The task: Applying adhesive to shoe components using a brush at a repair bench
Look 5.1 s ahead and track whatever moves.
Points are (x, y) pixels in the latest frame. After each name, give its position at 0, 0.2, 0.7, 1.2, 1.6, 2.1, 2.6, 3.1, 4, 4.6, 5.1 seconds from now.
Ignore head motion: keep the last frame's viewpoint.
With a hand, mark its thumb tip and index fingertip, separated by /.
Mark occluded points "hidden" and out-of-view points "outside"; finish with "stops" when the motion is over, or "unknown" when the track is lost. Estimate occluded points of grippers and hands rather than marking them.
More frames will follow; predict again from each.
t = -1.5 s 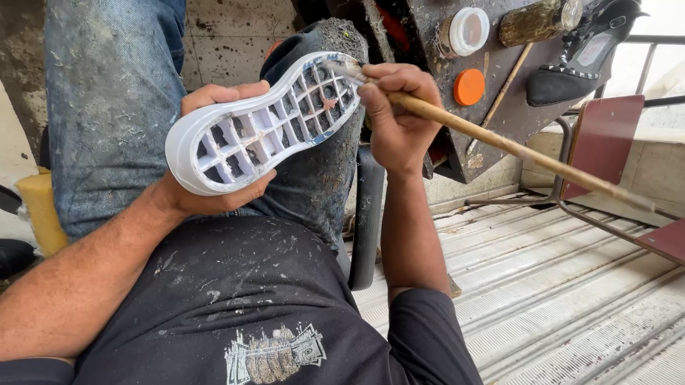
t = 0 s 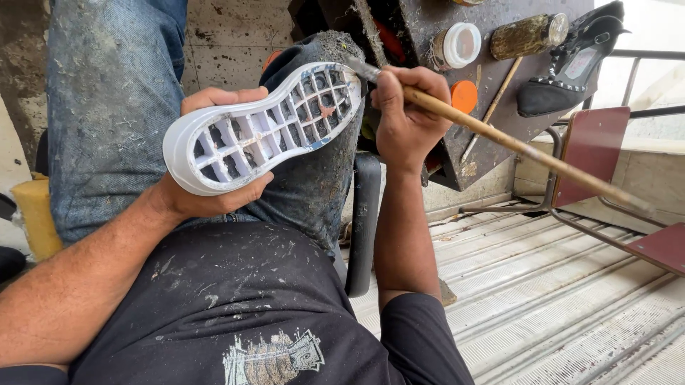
white gridded shoe sole: (263, 127) (265, 130) (261, 129) (257, 129) (255, 127) (264, 126) (266, 124) (264, 125) (261, 123) (251, 167) (261, 172)
long wooden-handled brush: (499, 137) (521, 132) (575, 161) (607, 64) (575, 89) (487, 148) (440, 149) (466, 144) (474, 154) (438, 179) (421, 183)
left hand: (267, 176)/(234, 98) (268, 178)/(236, 99) (267, 179)/(235, 102) (259, 183)/(241, 99) (255, 180)/(222, 93) (260, 177)/(224, 92) (261, 177)/(226, 93) (260, 178)/(228, 94) (258, 176)/(230, 95) (235, 120)/(261, 123) (249, 119)/(269, 127)
right hand: (386, 75)/(397, 78) (406, 68)/(418, 80) (498, 69)/(507, 78) (482, 48)/(488, 46) (511, 59)/(523, 58) (461, 116)/(430, 115) (326, 116)/(344, 113) (343, 92)/(359, 92) (358, 72)/(366, 77) (348, 176)/(371, 168) (302, 192)/(319, 189)

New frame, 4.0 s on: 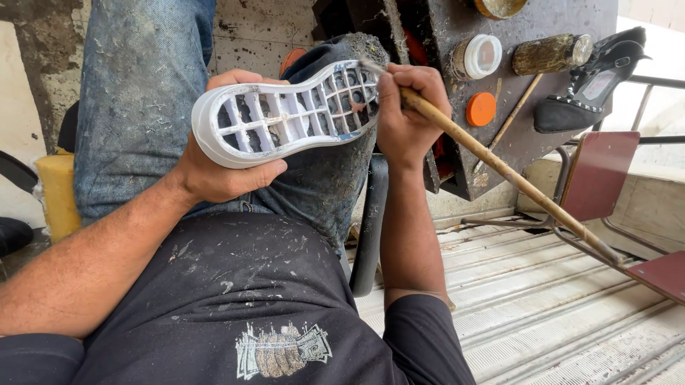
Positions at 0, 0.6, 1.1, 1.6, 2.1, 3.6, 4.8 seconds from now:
white gridded shoe sole: (290, 114) (275, 157) (283, 162) (286, 163) (282, 167) (329, 142) (327, 146)
long wooden-handled brush: (492, 161) (459, 182) (442, 185) (429, 225) (435, 241) (469, 217) (524, 165)
left hand: (281, 165)/(264, 85) (266, 109)/(288, 114) (278, 110)/(294, 120) (276, 113)/(279, 142) (272, 113)/(265, 142) (312, 113)/(345, 138) (306, 120)/(342, 141)
right hand: (385, 73)/(393, 79) (370, 173)/(393, 167) (322, 185)/(339, 183) (313, 238)/(320, 241) (328, 207)/(336, 216) (359, 161)/(375, 166) (418, 119)/(423, 138)

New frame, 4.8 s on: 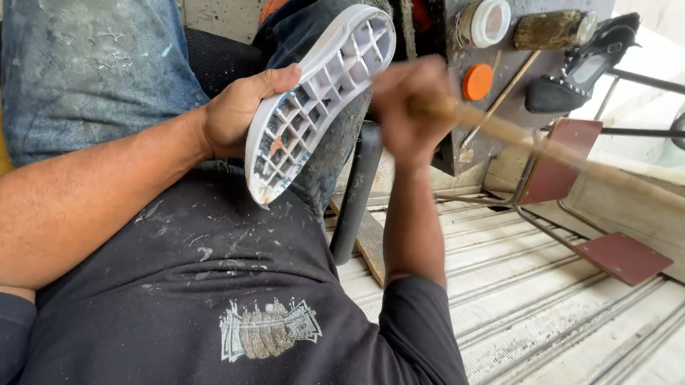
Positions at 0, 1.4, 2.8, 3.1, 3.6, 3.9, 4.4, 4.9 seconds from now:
white gridded shoe sole: (316, 104) (321, 102) (300, 125) (307, 122) (306, 115) stops
long wooden-handled brush: (524, 139) (527, 155) (606, 83) (562, 86) (510, 142) (513, 135) (525, 119) (540, 109)
left hand: (294, 70)/(332, 99) (305, 70)/(335, 112) (288, 73)/(326, 93) (301, 77)/(317, 98) (304, 80)/(307, 102) (302, 85)/(303, 104) (299, 84)/(308, 102) (298, 78)/(313, 99)
right hand: (419, 80)/(422, 103) (387, 60)/(390, 80) (552, 38)/(554, 43) (559, 42)/(536, 64) (392, 118)/(409, 114) (394, 100)/(413, 98) (408, 79)/(424, 82) (422, 57)/(442, 63)

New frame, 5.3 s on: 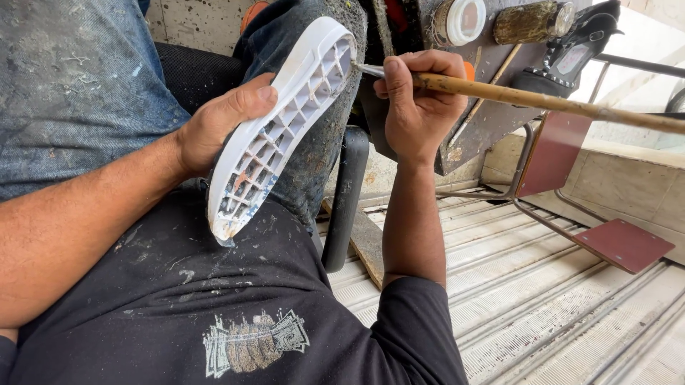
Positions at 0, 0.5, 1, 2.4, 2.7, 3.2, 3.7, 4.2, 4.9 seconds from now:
white gridded shoe sole: (281, 127) (274, 125) (276, 125) (275, 122) (269, 123) (270, 121) (270, 122) (276, 129) (218, 96)
long wooden-handled brush: (520, 97) (531, 107) (535, 79) (453, 188) (481, 179) (505, 111) (524, 72) (484, 79) (640, 64)
left hand: (272, 92)/(293, 109) (262, 76)/(302, 107) (266, 77)/(305, 110) (266, 80)/(303, 106) (254, 74)/(287, 108) (255, 74)/(292, 110) (255, 73)/(296, 110) (267, 88)/(304, 113) outside/(142, 32)
right hand: (395, 59)/(413, 67) (402, 40)/(425, 44) (394, 43)/(413, 51) (292, 164)/(315, 160) (318, 118)/(340, 142) (379, 50)/(395, 62) (393, 29)/(414, 38) (372, 80)/(399, 83) (507, 30)/(522, 27)

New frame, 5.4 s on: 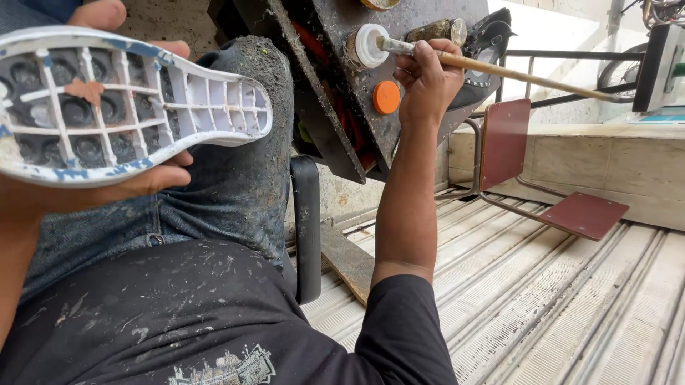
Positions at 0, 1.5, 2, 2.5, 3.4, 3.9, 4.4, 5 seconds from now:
white gridded shoe sole: hidden (198, 51) (175, 73) (160, 115) (247, 122) (246, 130) (251, 133) (249, 124)
long wooden-handled brush: (499, 71) (430, 131) (418, 100) (387, 137) (349, 200) (364, 213) (382, 200) (400, 184)
right hand: (420, 44)/(429, 48) (297, 102)/(302, 108) (292, 118)/(305, 115) (286, 143)/(296, 142) (234, 212)/(254, 209) (247, 225)/(257, 225) (272, 202)/(283, 204) (260, 184)/(276, 188)

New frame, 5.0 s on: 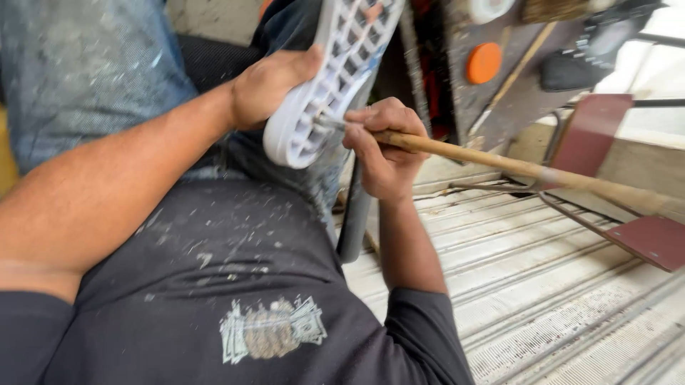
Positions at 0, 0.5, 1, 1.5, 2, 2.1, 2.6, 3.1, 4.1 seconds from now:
white gridded shoe sole: (338, 66) (323, 61) (314, 31) (320, 39) (323, 48) (321, 52) (327, 48) stops
long wooden-handled brush: (503, 165) (447, 164) (630, 162) outside (645, 13) (661, 12) (591, 62) (517, 136) (544, 100)
left hand: (322, 48)/(328, 92) (309, 44)/(333, 91) (286, 15)/(323, 52) (284, 27)/(330, 61) (288, 32)/(330, 69) (287, 33)/(331, 69) (291, 35)/(335, 67) (295, 38)/(331, 73) (296, 36)/(319, 75)
right hand: (343, 135)/(359, 142) (323, 160)/(338, 159) (542, 58)/(558, 51) (569, 3)/outside outside outside (562, 11)/(551, 29) (370, 117)/(390, 110) (370, 77)/(385, 80)

